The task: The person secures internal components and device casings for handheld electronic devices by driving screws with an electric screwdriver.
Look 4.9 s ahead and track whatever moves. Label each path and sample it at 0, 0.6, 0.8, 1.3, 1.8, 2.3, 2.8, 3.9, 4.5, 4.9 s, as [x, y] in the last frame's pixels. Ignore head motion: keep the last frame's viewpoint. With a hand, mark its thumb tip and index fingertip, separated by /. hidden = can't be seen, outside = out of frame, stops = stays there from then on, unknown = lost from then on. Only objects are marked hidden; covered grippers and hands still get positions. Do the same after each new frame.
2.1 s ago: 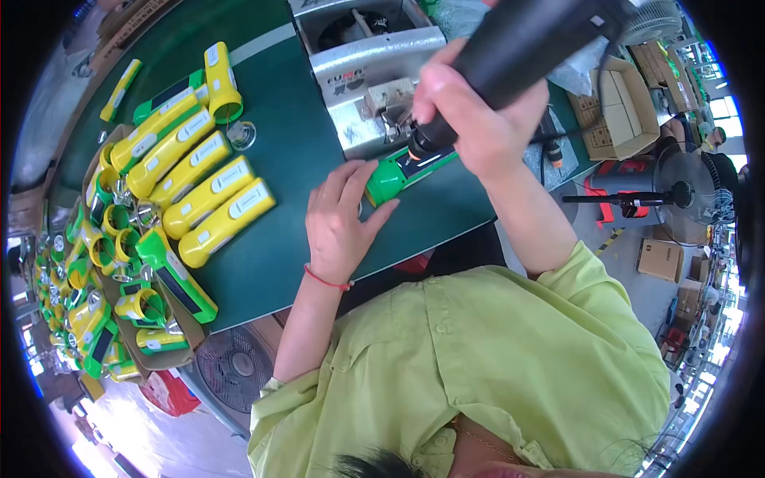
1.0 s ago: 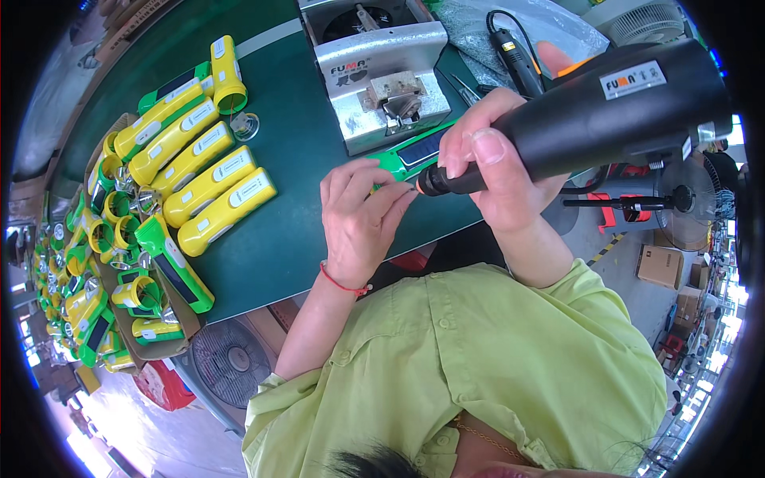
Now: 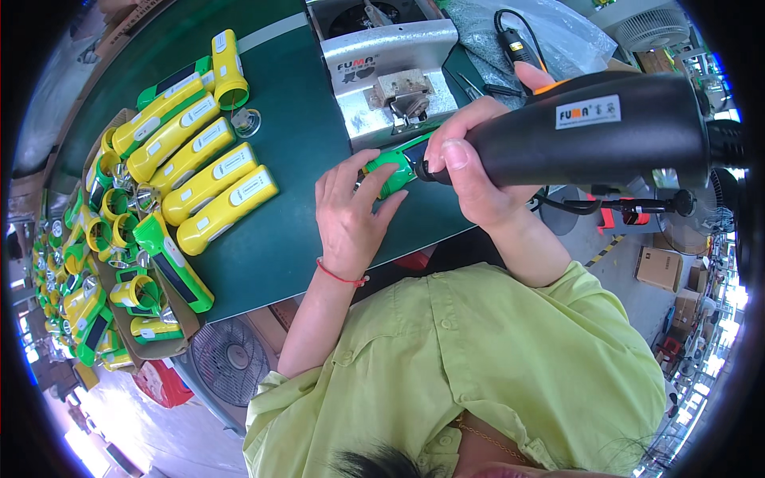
black electric screwdriver: [574, 134] [543, 132] [522, 129] [545, 86] [570, 87] [578, 23] [492, 3] [524, 92] [527, 23] [434, 3]
green and yellow flashlight: [412, 158] [409, 164] [399, 170] [175, 10] [152, 38] stops
green and yellow flashlight: [228, 69] [228, 69] [228, 69] [228, 69] [250, 80] [329, 220] [356, 225] [367, 209] [365, 198] [369, 193]
left hand: [398, 196]/[392, 167] [400, 197]/[397, 162] [397, 195]/[393, 153] [171, 45]/[151, 36] [273, 48]/[239, 53] [385, 217]/[386, 184] [408, 220]/[391, 189] [424, 202]/[403, 167] [410, 198]/[390, 158] [365, 218]/[347, 181]
right hand: [436, 148]/[449, 131] [422, 163]/[476, 83] [405, 166]/[479, 92] [469, 108]/[515, 42] [494, 95]/[544, 42] [470, 30]/outside [391, 53]/[408, 33] [428, 124]/[469, 70] [431, 34]/[433, 36] [371, 40]/outside

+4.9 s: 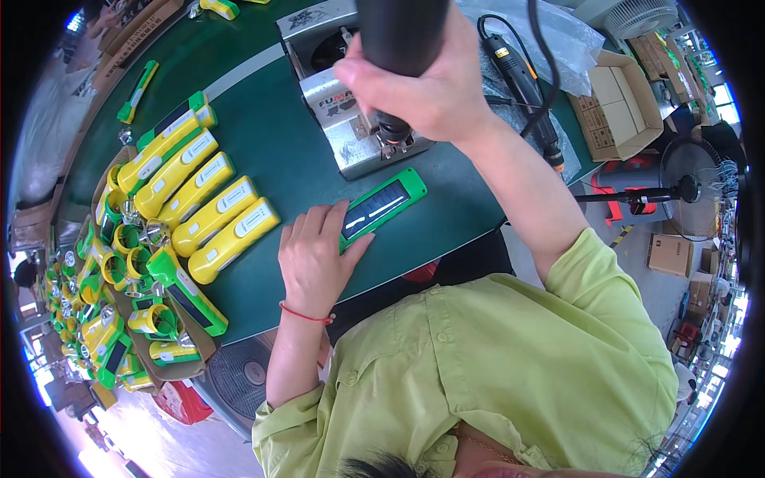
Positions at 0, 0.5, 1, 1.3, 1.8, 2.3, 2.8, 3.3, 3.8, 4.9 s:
black electric screwdriver: [400, 30] [538, 85] [528, 99] [524, 121] [541, 42] [530, 28] [465, 36] [442, 61] [478, 64] [361, 32]
green and yellow flashlight: [368, 213] [370, 207] [372, 201] [373, 203] [390, 193] [407, 185] [417, 183] [412, 193] [409, 192] [411, 178]
right hand: [342, 78]/[354, 2] [445, 116]/[491, 42] [419, 141]/[452, 98] [421, 153]/[463, 99] [437, 98]/[448, 58] [396, 73]/outside [389, 79]/[393, 42] [364, 126]/[390, 60] [379, 142]/[400, 75] [329, 100]/[338, 69]

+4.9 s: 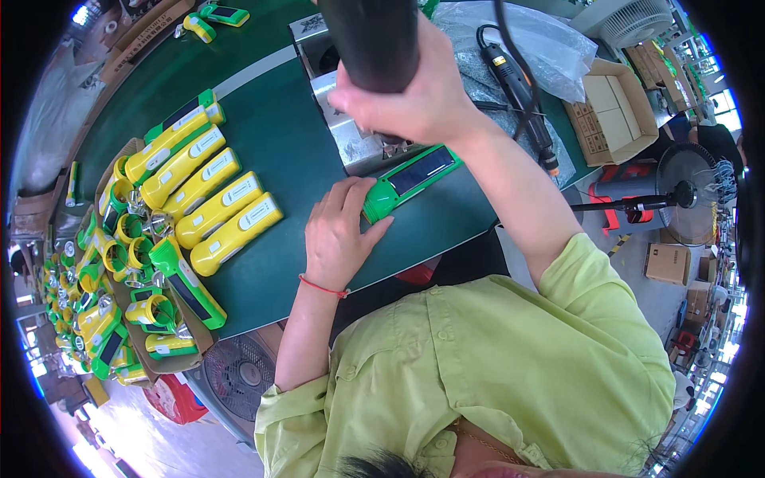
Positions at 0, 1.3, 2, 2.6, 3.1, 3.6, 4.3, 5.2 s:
black electric screwdriver: [373, 36] [515, 148] [460, 57] [455, 72] [476, 79] [454, 75] [424, 85] [541, 88]
green and yellow flashlight: [412, 179] [398, 192] [396, 203] [396, 203] [397, 197] [407, 212] [407, 212] [196, 91]
left hand: [383, 218]/[369, 182] [389, 219]/[376, 183] [476, 114]/outside [394, 225]/[371, 194] [389, 218]/[370, 189] [431, 142]/[360, 52] [368, 221]/[333, 184] [196, 128]/[182, 128]
right hand: [341, 96]/[351, 68] [397, 187]/[422, 122] [387, 165]/[398, 73] [362, 144]/[396, 67] [367, 153]/[401, 82] [367, 152]/[401, 77] [355, 158]/[367, 139] [474, 120]/[506, 55]

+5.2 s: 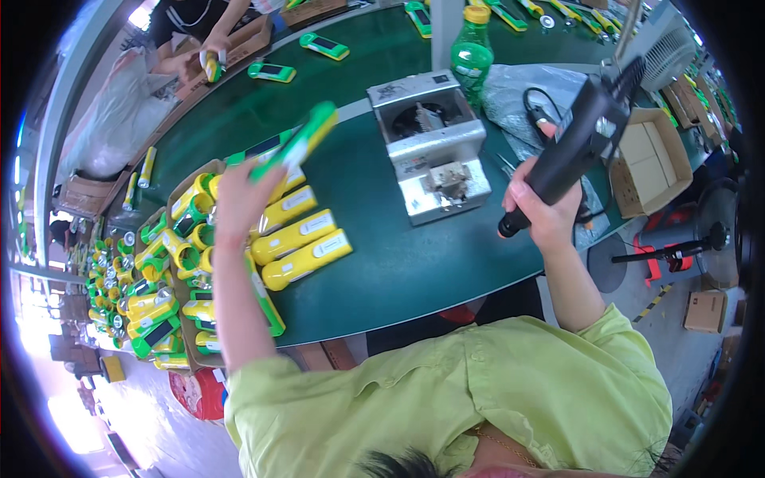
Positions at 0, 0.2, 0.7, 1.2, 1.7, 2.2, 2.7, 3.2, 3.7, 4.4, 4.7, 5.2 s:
black electric screwdriver: [568, 153] [551, 168] [563, 150] [529, 109] [478, 114] [510, 144] [514, 159] [520, 128] [552, 146] [547, 202] [554, 142] [532, 104]
green and yellow flashlight: [294, 143] [300, 89] [313, 102] stops
green and yellow flashlight: [219, 185] [219, 185] [259, 164] [419, 259] [429, 259] [429, 259] [426, 256] [425, 248] [426, 252] [424, 254] [431, 244] [457, 236]
left hand: [282, 167]/[267, 163] [307, 95]/[278, 97] [255, 186]/[249, 159] [445, 267]/[450, 238] [462, 265]/[450, 232] [463, 259]/[448, 233] [464, 261]/[448, 229] [446, 263]/[429, 226] [408, 280]/[393, 248] [407, 282]/[393, 249] [402, 280]/[388, 244] [434, 274]/[423, 239]
right hand: [512, 184]/[540, 123] [496, 199]/[526, 138] [499, 189]/[526, 123] [458, 138]/[470, 118] [438, 137]/[464, 85] [462, 176]/[485, 151] [448, 206]/[479, 155] [455, 149]/[459, 147] [487, 174]/[503, 146] [469, 222]/[490, 193] [479, 186]/[501, 153] [453, 145]/[471, 131]

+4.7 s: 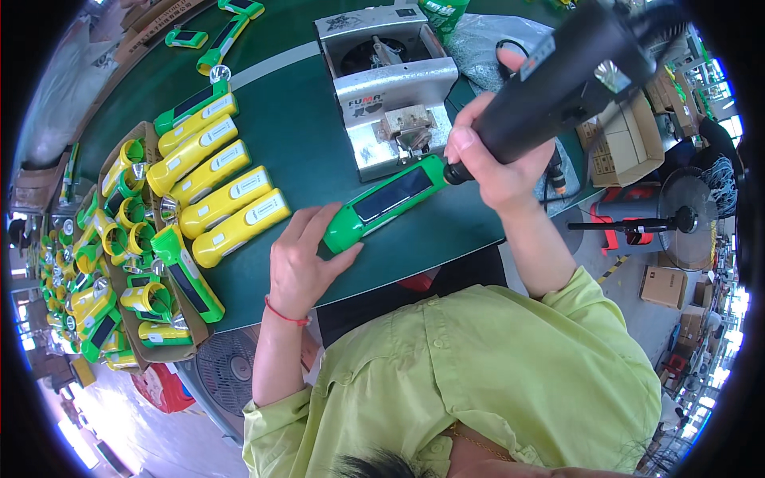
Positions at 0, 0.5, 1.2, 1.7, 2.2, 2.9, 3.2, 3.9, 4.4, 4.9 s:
black electric screwdriver: [550, 90] [532, 40] [482, 33] [547, 60] [532, 69] [513, 81] [546, 96] [513, 81] [516, 96] [487, 93]
green and yellow flashlight: [387, 203] [418, 196] [419, 194] [423, 195] [418, 200] [414, 201] [406, 194] [417, 199] stops
left hand: [350, 247]/[334, 204] [387, 238]/[374, 198] [390, 239]/[375, 196] [400, 234]/[382, 191] [404, 231]/[387, 192] [407, 228]/[395, 192] [405, 215]/[398, 206] [403, 221]/[385, 191] stops
right hand: [451, 133]/[482, 95] [423, 78]/[447, 63] [397, 102]/[392, 8] [436, 103]/[464, 75] unknown

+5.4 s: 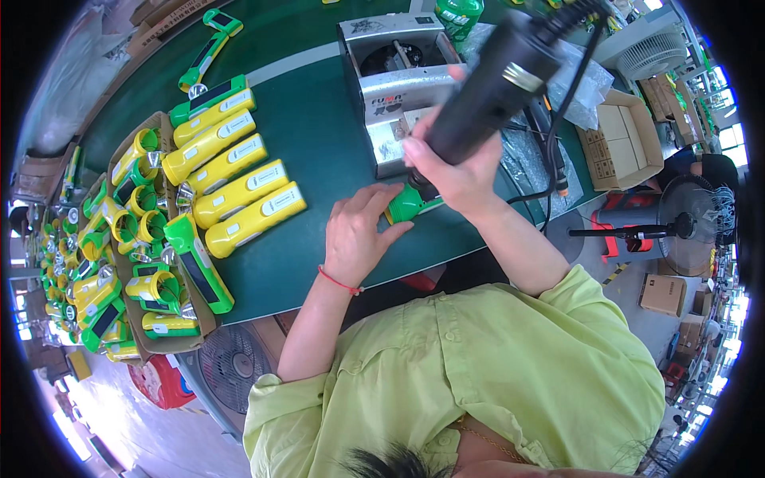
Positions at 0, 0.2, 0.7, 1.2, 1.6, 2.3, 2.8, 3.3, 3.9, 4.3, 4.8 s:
black electric screwdriver: [490, 93] [589, 96] [488, 58] [558, 140] [542, 157] [495, 146] [581, 116] [589, 137] [573, 114] [557, 87] [524, 53]
green and yellow flashlight: [424, 197] [436, 185] [435, 187] [425, 190] [419, 193] [403, 202] [223, 40] [217, 34] stops
green and yellow flashlight: hidden hidden hidden hidden hidden outside outside outside outside [263, 180] [262, 213]
green and yellow flashlight: hidden hidden hidden hidden hidden outside outside outside outside [319, 198] [335, 192]
left hand: [404, 226]/[397, 192] [404, 223]/[397, 187] [403, 224]/[395, 186] [406, 222]/[397, 184] [408, 223]/[399, 186] [402, 223]/[398, 189] [228, 59]/[201, 64] outside [280, 10]/outside [256, 233]/[264, 221] [334, 209]/[305, 187]
right hand: [405, 144]/[442, 99] [495, 90]/[556, 36] [418, 100]/[416, 79] [446, 166]/[462, 149] [436, 188]/[460, 141] [417, 189]/[460, 119] [527, 141]/[554, 88] [530, 140]/[542, 124] [516, 120]/[538, 86] [495, 114]/[520, 73] [434, 80]/[476, 38]

